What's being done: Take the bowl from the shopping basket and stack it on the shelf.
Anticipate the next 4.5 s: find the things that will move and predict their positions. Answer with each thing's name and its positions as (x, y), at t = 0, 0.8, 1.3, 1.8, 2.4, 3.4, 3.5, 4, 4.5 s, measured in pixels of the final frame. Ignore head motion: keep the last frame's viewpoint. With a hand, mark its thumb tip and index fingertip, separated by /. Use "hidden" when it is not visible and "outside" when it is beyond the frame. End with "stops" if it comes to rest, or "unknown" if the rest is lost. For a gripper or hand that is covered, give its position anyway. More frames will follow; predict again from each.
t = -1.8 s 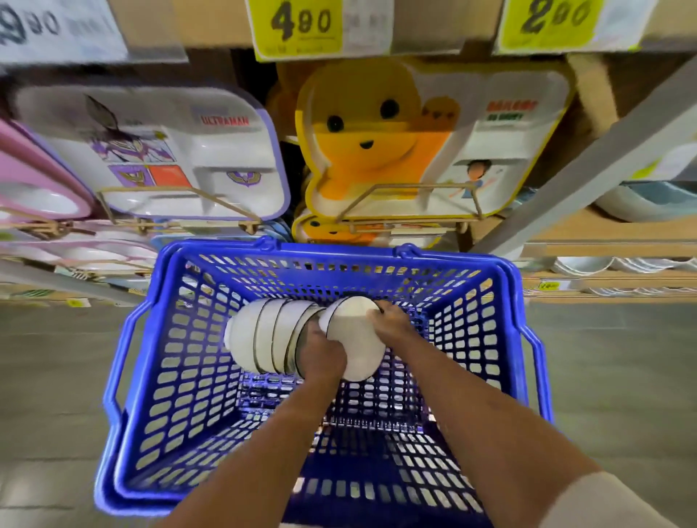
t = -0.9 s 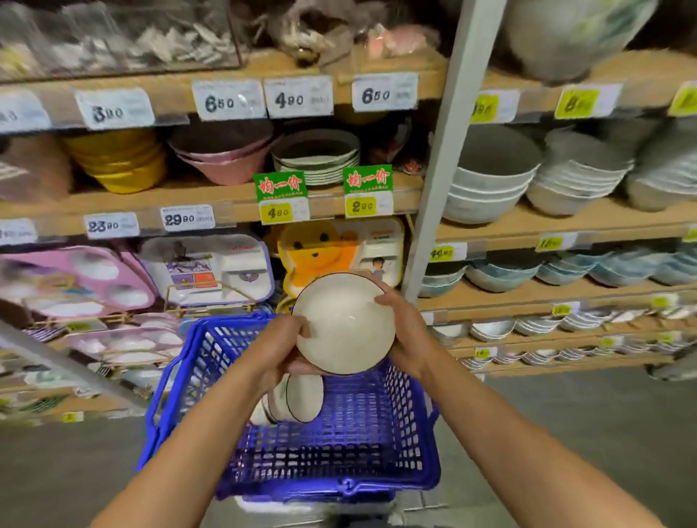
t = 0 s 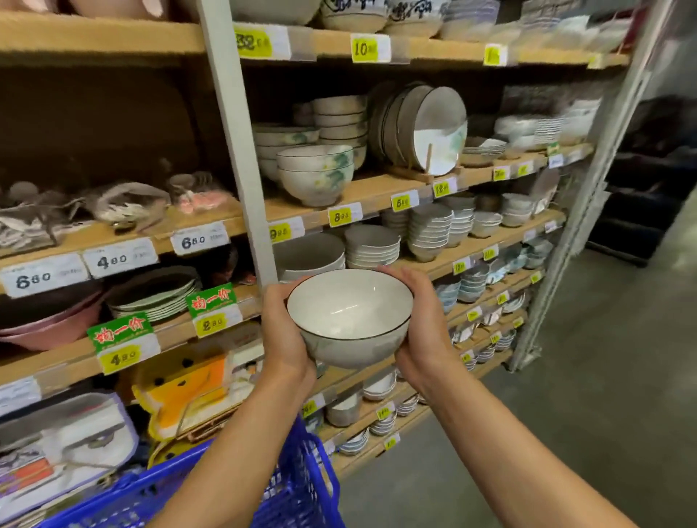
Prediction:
white floral bowl with dark rim: (351, 317) (461, 208) (413, 174) (396, 160) (389, 167) (378, 164) stops
left hand: (296, 282)/(329, 275) (431, 190)/(439, 184) (387, 157)/(397, 150) (369, 155)/(366, 142) (375, 174)/(357, 156) (378, 164)/(347, 157) (379, 163)/(347, 157) (389, 179)/(399, 170) (385, 306)/(391, 292)
right hand: (392, 271)/(369, 274) (492, 174)/(475, 176) (445, 143)/(425, 147) (413, 156)/(412, 146) (409, 159)/(401, 150) (398, 158)/(388, 153) (396, 159)/(387, 155) (434, 175)/(425, 171) (413, 263)/(408, 269)

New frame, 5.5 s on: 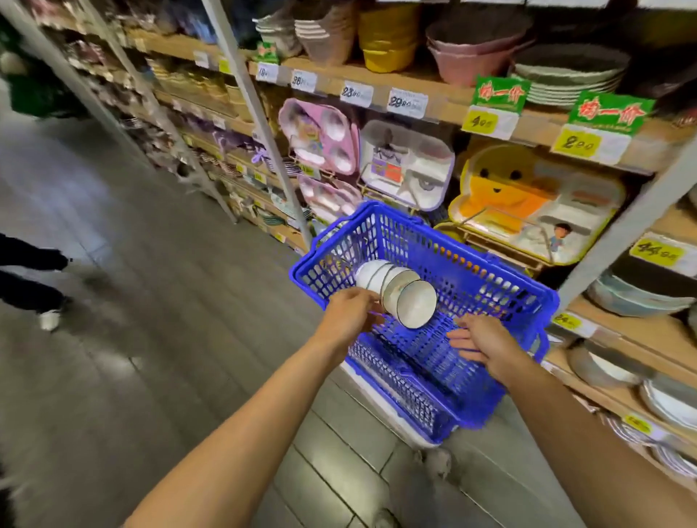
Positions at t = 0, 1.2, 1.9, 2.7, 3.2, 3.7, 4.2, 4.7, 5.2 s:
white floral bowl with dark rim: (414, 303) (417, 302) (434, 281) (529, 219) outside hidden hidden hidden hidden
left hand: (371, 299)/(383, 300) (404, 295)/(416, 274) (407, 269)/(426, 254) (512, 169)/(546, 165) outside unknown
right hand: (459, 319)/(451, 324) (421, 319)/(427, 324) (457, 289)/(458, 287) (594, 235)/(593, 199) outside unknown

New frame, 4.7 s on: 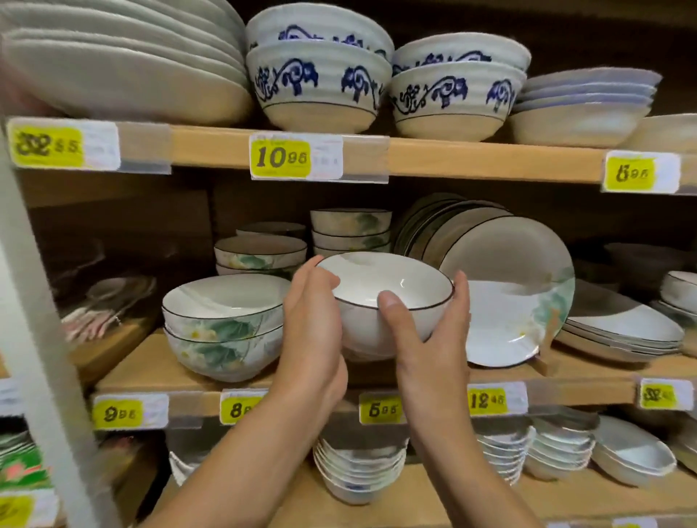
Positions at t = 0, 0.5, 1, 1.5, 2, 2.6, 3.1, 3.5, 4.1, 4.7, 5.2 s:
white floral bowl with dark rim: (383, 303) (369, 273) (363, 272) (362, 295) (363, 298) (360, 298) (351, 306) stops
left hand: (331, 280)/(334, 250) (321, 254)/(328, 250) (329, 252)/(332, 256) (332, 286)/(327, 286) (332, 280)/(314, 281) (325, 281)/(330, 280) (143, 468)/(224, 458) outside outside outside outside
right hand: (383, 300)/(451, 258) (418, 235)/(399, 233) (375, 255)/(395, 248) (389, 291)/(409, 261) (397, 282)/(410, 271) (401, 281)/(419, 268) unknown

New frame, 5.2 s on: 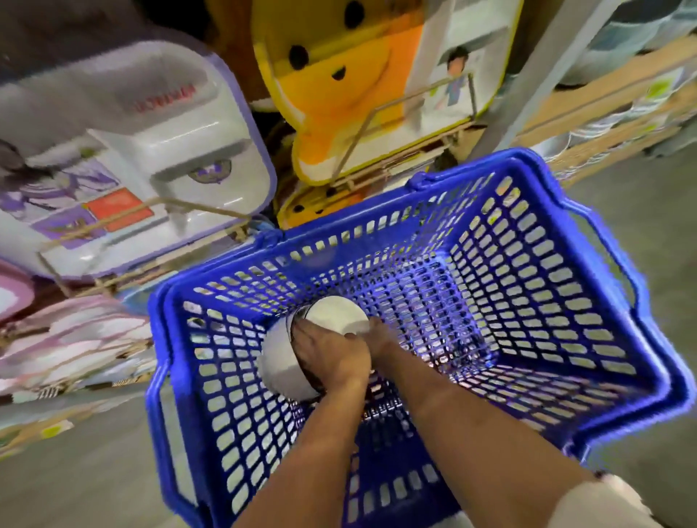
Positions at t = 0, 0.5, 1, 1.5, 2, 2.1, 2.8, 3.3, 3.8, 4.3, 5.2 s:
white floral bowl with dark rim: (335, 324) (360, 323) (503, 229) hidden hidden hidden hidden hidden hidden hidden hidden
left hand: (344, 336)/(297, 319) (334, 331)/(319, 302) (477, 202)/(513, 88) unknown
right hand: (353, 335)/(367, 326) (398, 315)/(397, 305) (623, 197)/(584, 195) unknown

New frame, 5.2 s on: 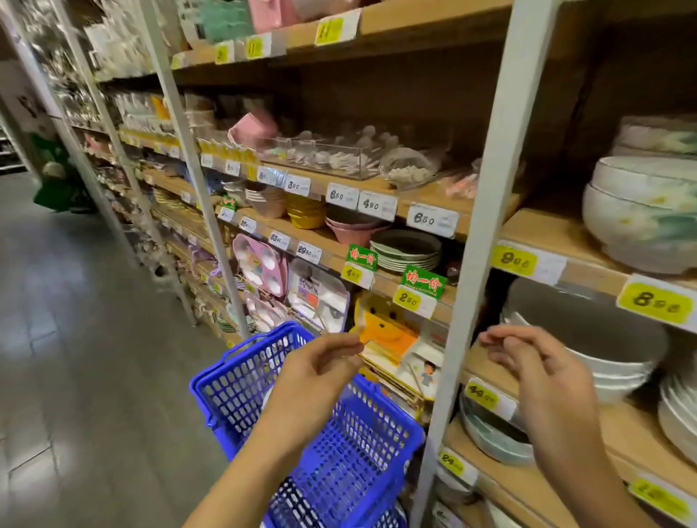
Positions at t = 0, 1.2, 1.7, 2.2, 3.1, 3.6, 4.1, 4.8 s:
white floral bowl with dark rim: hidden hidden (295, 426) (309, 385) (331, 276) (491, 318) outside hidden
right hand: (503, 337)/(482, 335) (314, 428)/(310, 422) (288, 443)/(292, 451) (311, 407)/(321, 409) (378, 289)/(384, 275) (626, 340)/(608, 304) unknown

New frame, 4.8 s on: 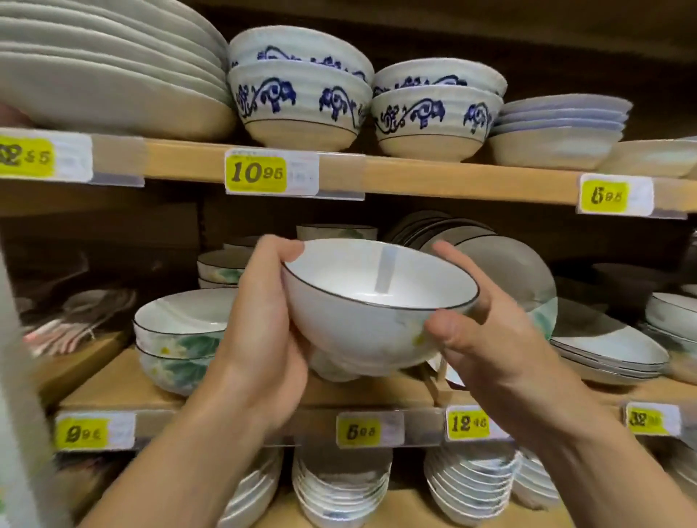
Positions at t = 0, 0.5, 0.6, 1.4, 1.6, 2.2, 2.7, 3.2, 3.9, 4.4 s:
white floral bowl with dark rim: (378, 305) (367, 257) (358, 258) (334, 277) (332, 277) (339, 281) (339, 281) hidden hidden hidden
left hand: (299, 249)/(347, 256) (351, 257)/(321, 218) (345, 266)/(296, 221) (336, 280)/(314, 254) (337, 276)/(308, 237) (338, 275)/(299, 229) (252, 348)/(252, 304) outside unknown
right hand: (434, 355)/(423, 245) (366, 253)/(386, 212) (348, 262)/(372, 224) (332, 271)/(389, 238) (334, 272)/(388, 239) (345, 270)/(401, 224) (362, 312)/(362, 266) outside outside outside

